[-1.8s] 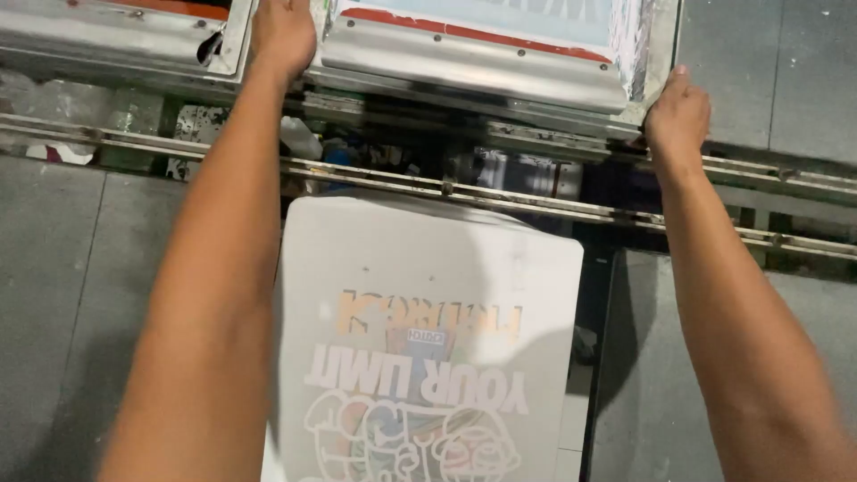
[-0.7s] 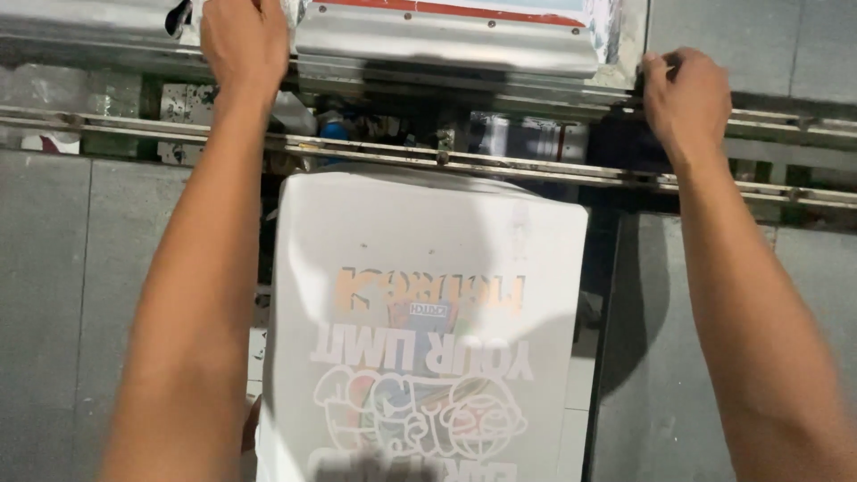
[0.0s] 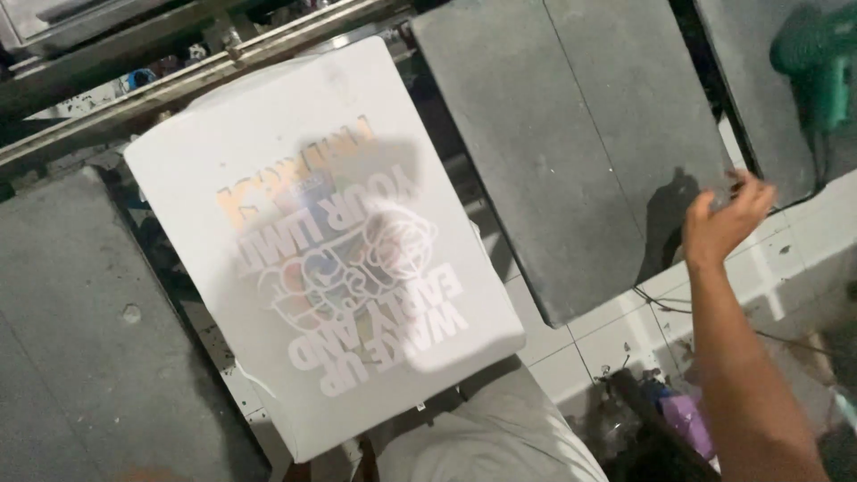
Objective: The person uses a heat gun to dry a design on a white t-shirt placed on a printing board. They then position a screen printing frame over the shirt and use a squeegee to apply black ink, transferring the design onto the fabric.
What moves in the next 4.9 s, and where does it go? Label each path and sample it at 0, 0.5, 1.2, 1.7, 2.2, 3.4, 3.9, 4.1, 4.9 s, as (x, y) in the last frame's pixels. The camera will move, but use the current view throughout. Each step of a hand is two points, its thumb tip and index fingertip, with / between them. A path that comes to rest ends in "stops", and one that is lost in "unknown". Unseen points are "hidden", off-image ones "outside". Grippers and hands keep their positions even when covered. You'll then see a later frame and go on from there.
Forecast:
green heat gun: (811, 56) (836, 46) (850, 104) (776, 298) (612, 397) (516, 466) (489, 445) (472, 437) outside
left hand: (173, 252)/(175, 152) outside (743, 89)/(737, 41) (637, 217)/(640, 170) (333, 327)/(310, 286) (261, 373)/(239, 346) (246, 381)/(225, 353) (252, 376)/(228, 354) (256, 373)/(232, 351)
right hand: (711, 193)/(723, 174) outside/(840, 92) (820, 131)/(780, 144) (729, 315)/(702, 316) (575, 418)/(573, 405) outside/(508, 462) (481, 473)/(490, 448) (466, 467)/(477, 442) outside/(469, 480)

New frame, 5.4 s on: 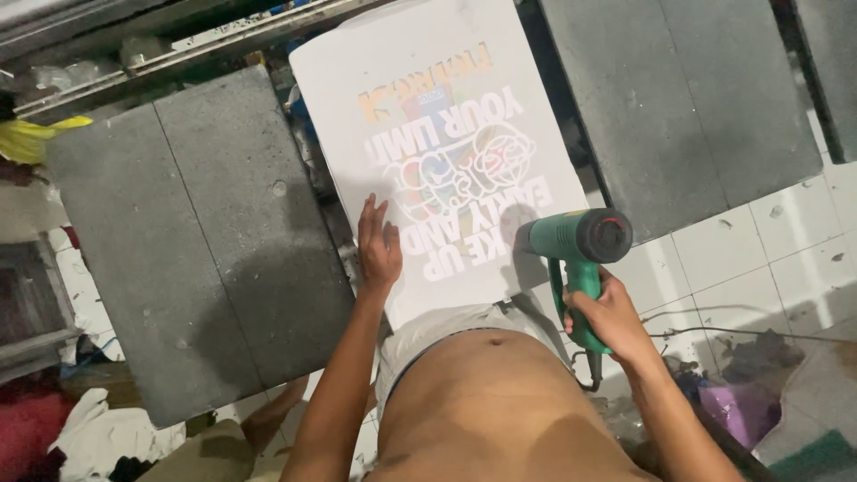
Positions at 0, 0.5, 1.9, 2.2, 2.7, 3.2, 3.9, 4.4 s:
green heat gun: (578, 242) (565, 224) (542, 253) (534, 247) (517, 238) (518, 266) (484, 251) (474, 267)
left hand: (395, 224)/(385, 202) (391, 225)/(383, 203) (385, 231)/(383, 208) (378, 229)/(375, 209) (302, 218)/(287, 202) (302, 212)/(281, 199) stops
right hand: (565, 299)/(567, 284) (552, 279)/(555, 267) (540, 311)/(540, 296) (534, 306)/(531, 288) (512, 295)/(512, 279) (524, 329)/(520, 310) (492, 312)/(488, 295) (490, 327)/(484, 308)

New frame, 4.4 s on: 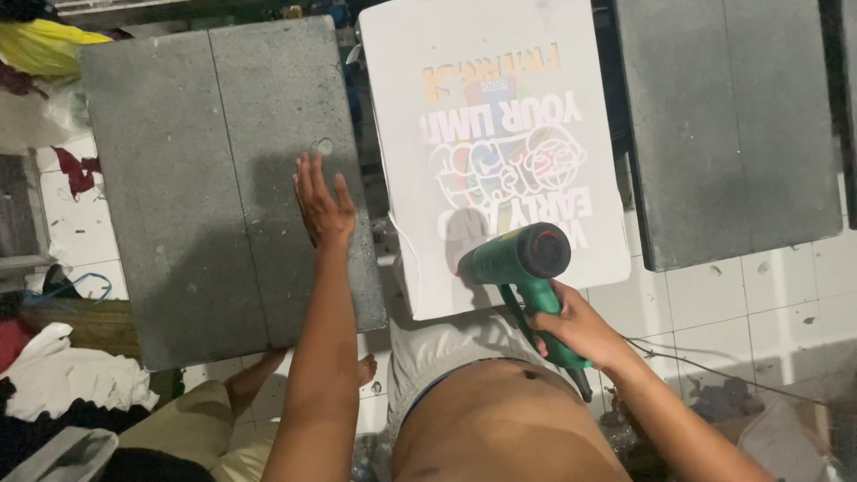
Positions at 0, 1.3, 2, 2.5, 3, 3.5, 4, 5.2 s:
green heat gun: (520, 261) (488, 215) (510, 196) (529, 222) (533, 206) (541, 192) (558, 205) (575, 201)
left hand: (339, 173)/(317, 155) (293, 186)/(285, 164) (309, 193)/(307, 171) (402, 194)/(403, 167) (433, 233)/(433, 185) (460, 233)/(432, 176) (439, 221)/(438, 188) (446, 229)/(441, 199)
right hand: (527, 323)/(520, 303) (499, 276)/(493, 259) (516, 258)/(511, 241) (536, 282)/(531, 265) (531, 266)/(525, 249) (536, 253)/(531, 233) (552, 267)/(547, 249) (569, 264)/(564, 245)

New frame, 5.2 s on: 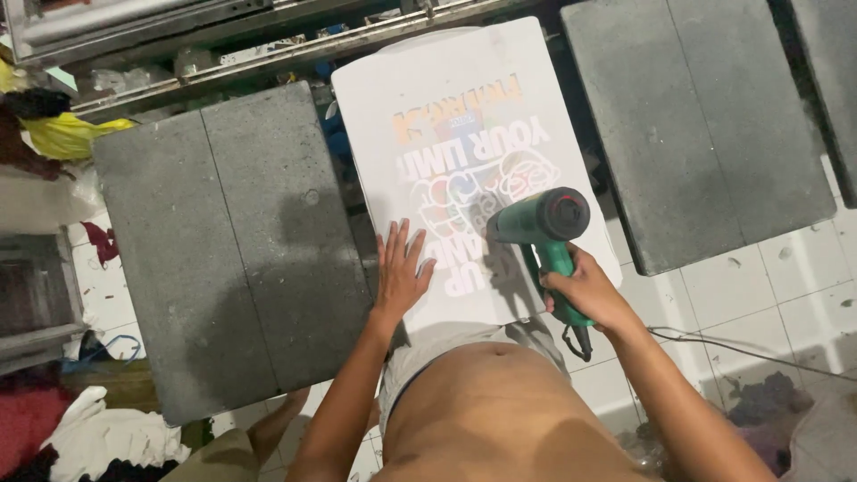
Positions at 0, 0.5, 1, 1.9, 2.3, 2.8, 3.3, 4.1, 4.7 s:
green heat gun: (544, 222) (555, 214) (577, 235) (571, 206) (602, 204) (613, 225) (621, 212) (637, 205) (622, 224)
left hand: (434, 260)/(425, 232) (441, 262)/(434, 233) (437, 253)/(430, 220) (444, 278)/(448, 253) (444, 272)/(447, 252) (438, 243)/(404, 205) (436, 242)/(404, 206) (434, 242)/(422, 216) (471, 286)/(481, 258)
right hand: (545, 283)/(541, 264) (553, 273)/(549, 254) (577, 295)/(573, 279) (567, 266)/(564, 247) (585, 258)/(586, 245) (602, 279)/(603, 265) (600, 268)/(603, 258) (604, 253)/(612, 249) (600, 274)/(604, 262)

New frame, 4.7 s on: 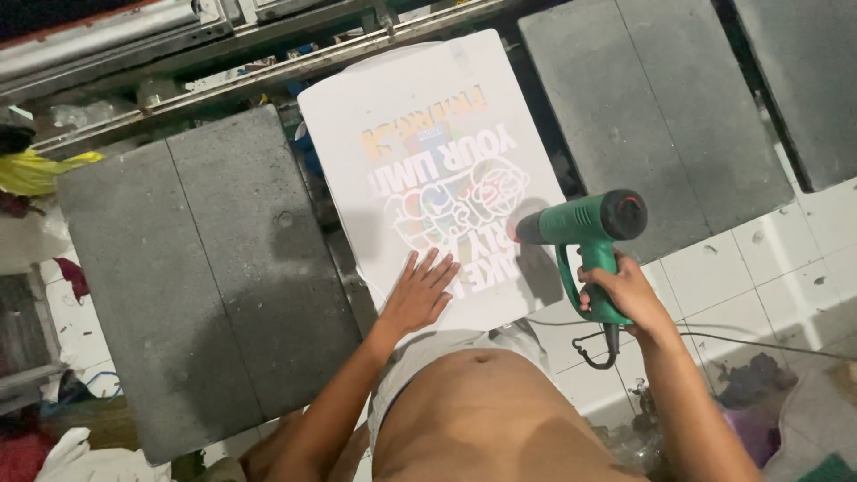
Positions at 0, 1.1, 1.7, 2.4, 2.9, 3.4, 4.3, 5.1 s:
green heat gun: (589, 225) (577, 156) (547, 136) (529, 148) (548, 163) (559, 184) (531, 179) (525, 146)
left hand: (451, 295)/(459, 267) (416, 252)/(387, 217) (404, 248)/(388, 220) (395, 246)/(380, 222) (389, 239)/(365, 212) (376, 231)/(351, 203) (382, 239)/(357, 208) (391, 245)/(368, 213)
right hand: (572, 275)/(575, 263) (561, 209)/(565, 207) (536, 182)/(540, 178) (527, 201)/(526, 193) (542, 216)/(543, 210) (555, 236)/(554, 230) (526, 232)/(527, 226) (513, 200)/(516, 191)

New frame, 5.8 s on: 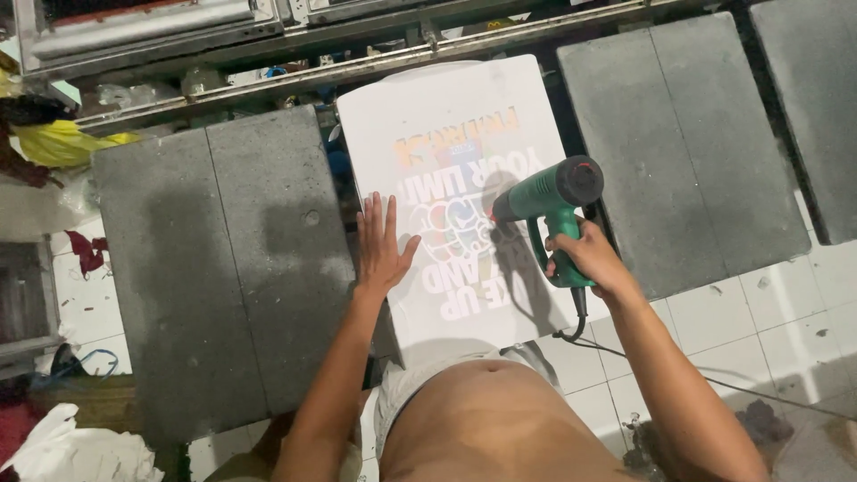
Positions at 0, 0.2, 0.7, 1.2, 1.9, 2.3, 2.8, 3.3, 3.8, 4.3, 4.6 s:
green heat gun: (553, 194) (558, 208) (546, 232) (530, 215) (506, 186) (493, 191) (501, 210) (509, 230) (523, 240) (475, 248) (462, 234)
left hand: (419, 236)/(394, 197) (431, 235)/(410, 199) (419, 230)/(400, 200) (399, 229)/(388, 202) (392, 232)/(385, 208) (392, 233)/(388, 210) (378, 237)/(390, 227) (376, 242)/(382, 254) (378, 241)/(389, 242) (365, 231)/(367, 217) (357, 231)/(361, 220)
right hand: (539, 246)/(542, 238) (548, 265)/(548, 256) (543, 288)/(540, 270) (523, 269)/(522, 256) (499, 242)/(501, 225) (493, 245)/(491, 230) (500, 265)/(498, 250) (513, 285)/(508, 272) (523, 300)/(518, 285) (484, 304)/(480, 290) (470, 288)/(469, 273)

